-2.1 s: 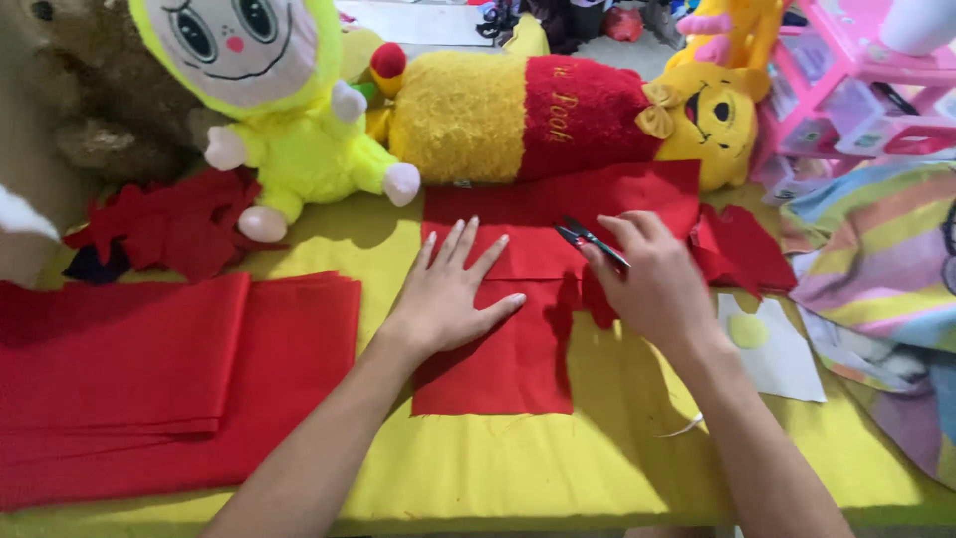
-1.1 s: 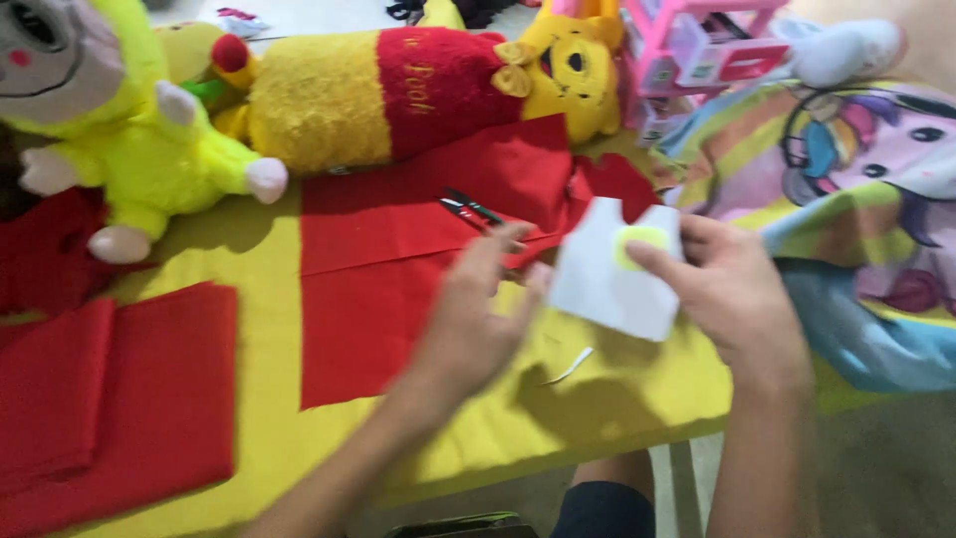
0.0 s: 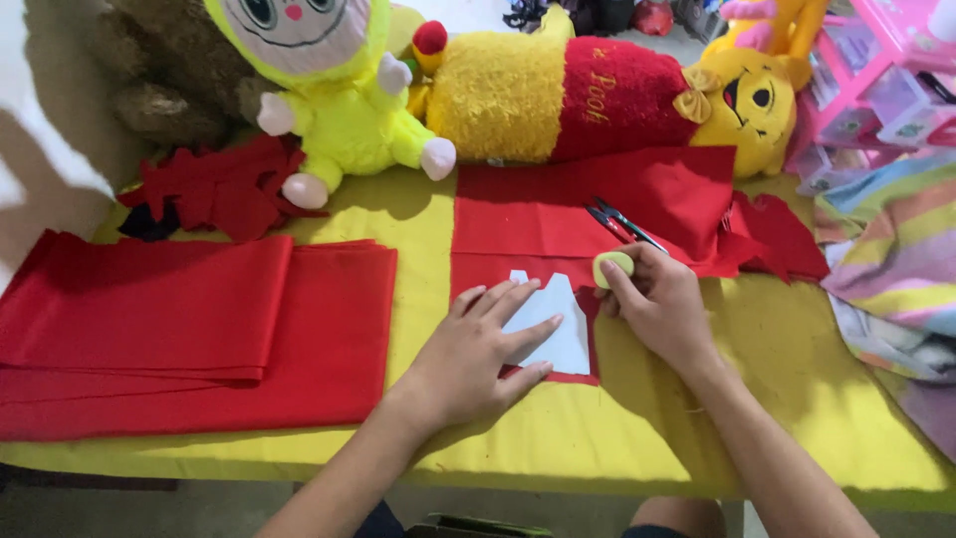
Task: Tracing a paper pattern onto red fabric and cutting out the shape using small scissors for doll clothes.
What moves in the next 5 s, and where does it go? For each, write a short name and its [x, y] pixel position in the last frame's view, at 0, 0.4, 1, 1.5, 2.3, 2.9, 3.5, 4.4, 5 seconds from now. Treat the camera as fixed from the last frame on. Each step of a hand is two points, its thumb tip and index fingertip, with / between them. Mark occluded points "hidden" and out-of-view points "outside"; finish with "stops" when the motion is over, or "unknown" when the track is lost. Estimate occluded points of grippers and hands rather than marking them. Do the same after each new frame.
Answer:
yellow tailor's chalk: [612, 269] [602, 272] [587, 279] [585, 282] [584, 276] [591, 269] [587, 272] [584, 272] [590, 292]
left hand: [549, 367]/[558, 327] [557, 375]/[564, 332] [553, 374]/[566, 331] [559, 382]/[565, 332] [567, 388]/[573, 323] [570, 393]/[578, 326] stops
right hand: [608, 265]/[602, 262] [599, 271]/[595, 261] [589, 278]/[584, 263] [589, 273]/[576, 258] [583, 277]/[568, 241] [589, 267]/[592, 252] [586, 269]/[585, 253] [582, 273]/[583, 259] [588, 296]/[588, 282]

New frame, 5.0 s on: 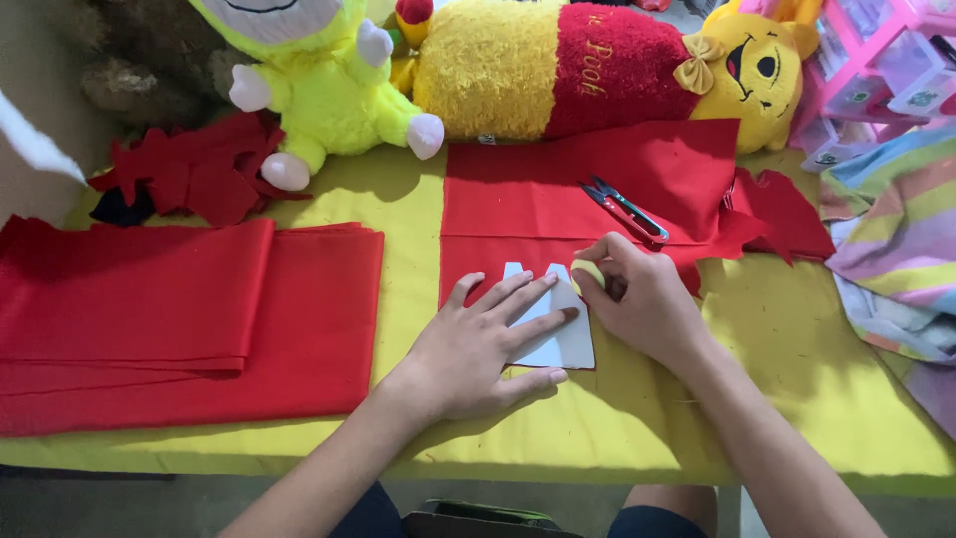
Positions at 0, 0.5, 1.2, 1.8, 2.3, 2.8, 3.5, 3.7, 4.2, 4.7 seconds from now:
yellow tailor's chalk: [586, 275] [604, 282] [584, 254] [579, 260] [601, 276] [565, 241] [552, 249] [572, 248] [565, 252] [569, 240]
left hand: [566, 379]/[570, 316] [566, 379]/[573, 314] [565, 381]/[571, 315] [566, 380]/[570, 316] [567, 381]/[569, 317] [566, 379]/[569, 319] [565, 378]/[567, 318] [567, 378]/[573, 314] [563, 375]/[555, 328] [554, 369]/[551, 314]
right hand: [584, 279]/[584, 264] [599, 283]/[597, 272] [581, 250]/[580, 238] [572, 260]/[573, 249] [606, 276]/[597, 257] [569, 241]/[559, 235] [562, 250]/[552, 242] [577, 250]/[567, 239] [565, 257]/[555, 244] [571, 244]/[567, 233]

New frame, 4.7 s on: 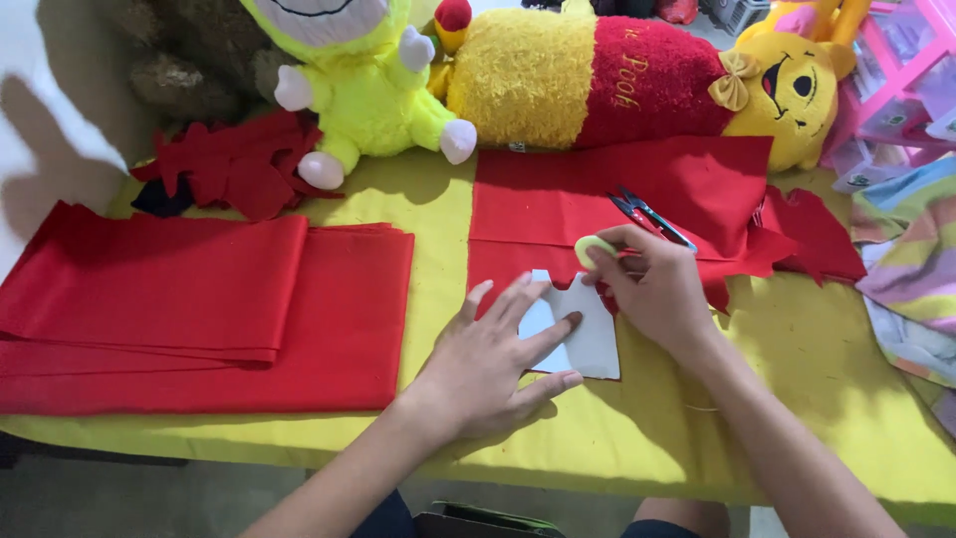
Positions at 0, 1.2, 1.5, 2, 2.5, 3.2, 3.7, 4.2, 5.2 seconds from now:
yellow tailor's chalk: [595, 251] [571, 247] [570, 254] [579, 249] [582, 248] [573, 254] [563, 263] stops
right hand: [597, 255]/[593, 243] [566, 244]/[567, 246] [569, 253]/[563, 259] [575, 248]/[586, 248] [587, 238]/[586, 244] [566, 259]/[568, 242] [560, 252]/[568, 253] [560, 251]/[554, 247] [562, 259]/[552, 254]

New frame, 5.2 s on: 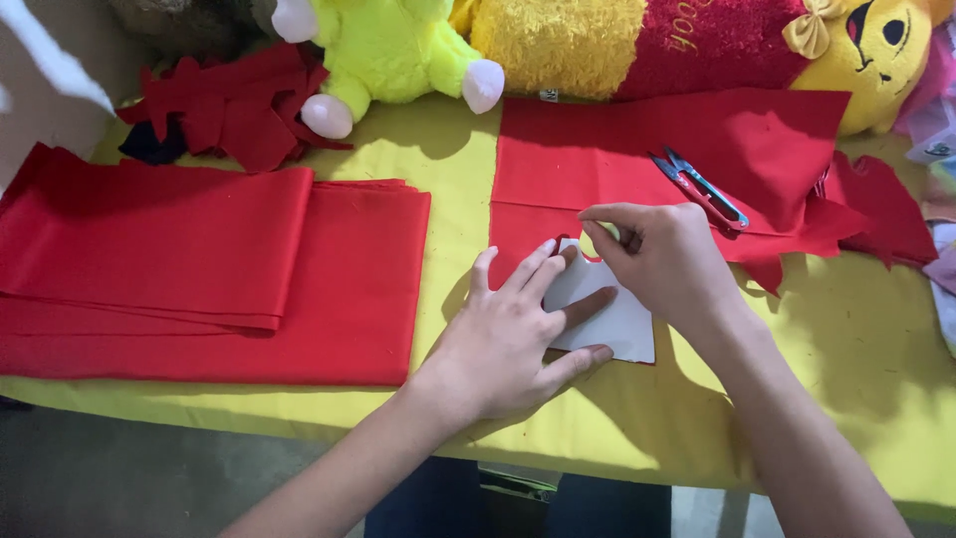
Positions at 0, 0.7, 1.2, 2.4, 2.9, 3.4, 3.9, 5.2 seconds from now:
yellow tailor's chalk: [596, 239] [631, 217] [611, 236] [588, 252] [597, 243] [610, 223] [597, 236] [595, 244]
left hand: [606, 353]/[608, 291] [605, 352]/[608, 295] [607, 351]/[607, 293] [606, 351]/[576, 317] [606, 352]/[578, 315] [606, 352]/[611, 294] [604, 352]/[611, 293] [604, 350]/[579, 314]
right hand: [597, 228]/[586, 222] [629, 220]/[621, 212] [618, 240]/[603, 239] [603, 254]/[588, 247] [591, 241]/[588, 237] [610, 216]/[603, 211] [598, 227]/[587, 220] [593, 238]/[582, 234]

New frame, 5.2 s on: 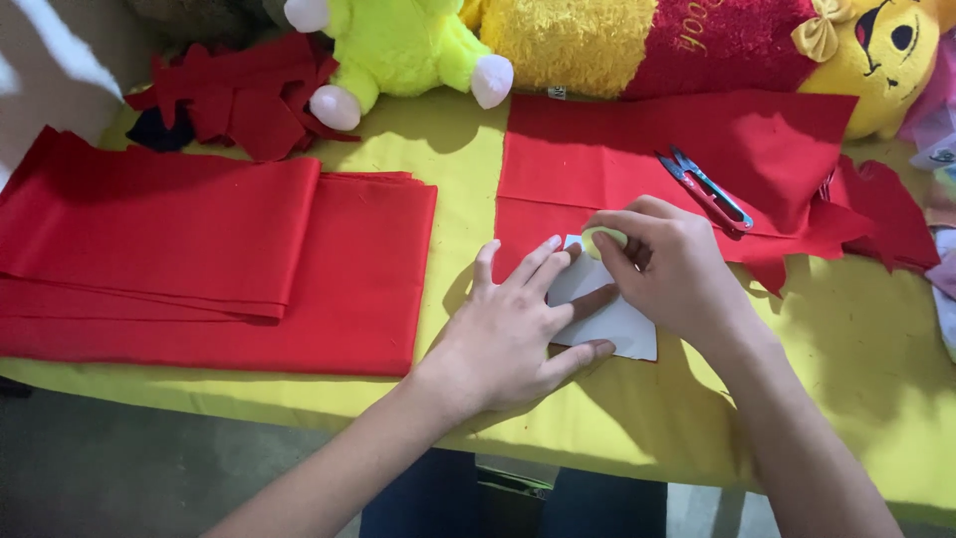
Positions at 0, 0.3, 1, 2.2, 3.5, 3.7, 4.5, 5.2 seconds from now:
yellow tailor's chalk: [600, 241] [593, 248] [618, 217] [583, 219] [591, 220] [590, 218] [582, 221] [570, 234]
left hand: [608, 346]/[582, 310] [610, 347]/[574, 315] [607, 347]/[614, 288] [607, 347]/[582, 313] [576, 303]/[599, 200] [577, 300]/[596, 203] [572, 308]/[595, 209] [572, 310]/[586, 210]
right hand: [599, 235]/[587, 230] [607, 255]/[587, 237] [623, 216]/[616, 201] [591, 216]/[577, 209] [603, 223]/[593, 205] [602, 222]/[594, 204] [595, 227]/[583, 212] [571, 232]/[568, 225]

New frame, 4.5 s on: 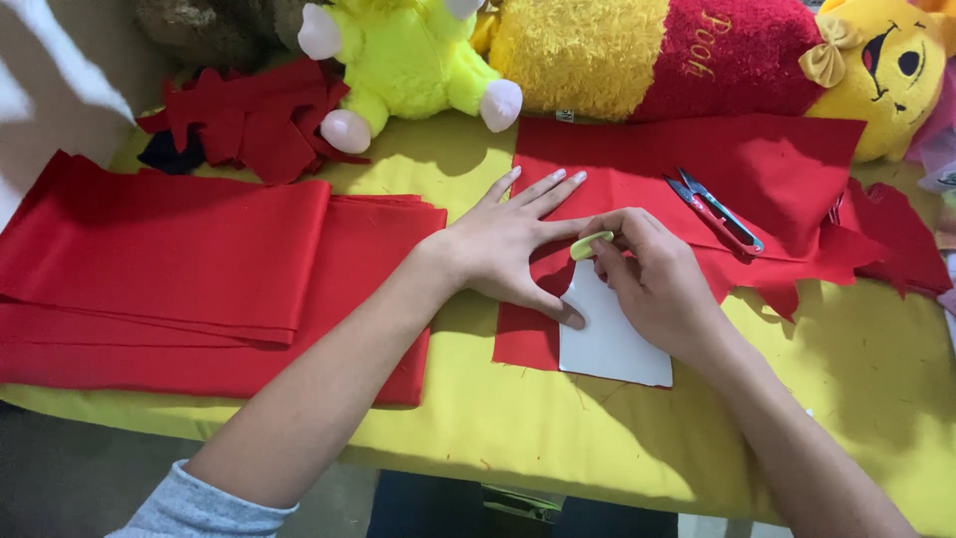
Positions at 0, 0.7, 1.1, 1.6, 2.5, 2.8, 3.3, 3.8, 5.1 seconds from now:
yellow tailor's chalk: [590, 244] [578, 256] [571, 273] [565, 287] [601, 271] [590, 279] [579, 297] [574, 293] hidden
left hand: [582, 332]/[603, 231] [581, 335]/[593, 232] [580, 336]/[595, 228] [579, 335]/[602, 224] [581, 265]/[600, 224] [578, 276]/[600, 222] [573, 276]/[601, 220] [572, 273]/[598, 219] [580, 279]/[601, 220]
right hand: [603, 249]/[591, 234] [579, 255]/[576, 247] [574, 263]/[572, 265] [568, 279]/[570, 285] [606, 239]/[590, 272] [597, 249]/[583, 272] [573, 270]/[575, 266] [578, 270]/[582, 259] [574, 297]/[582, 300]

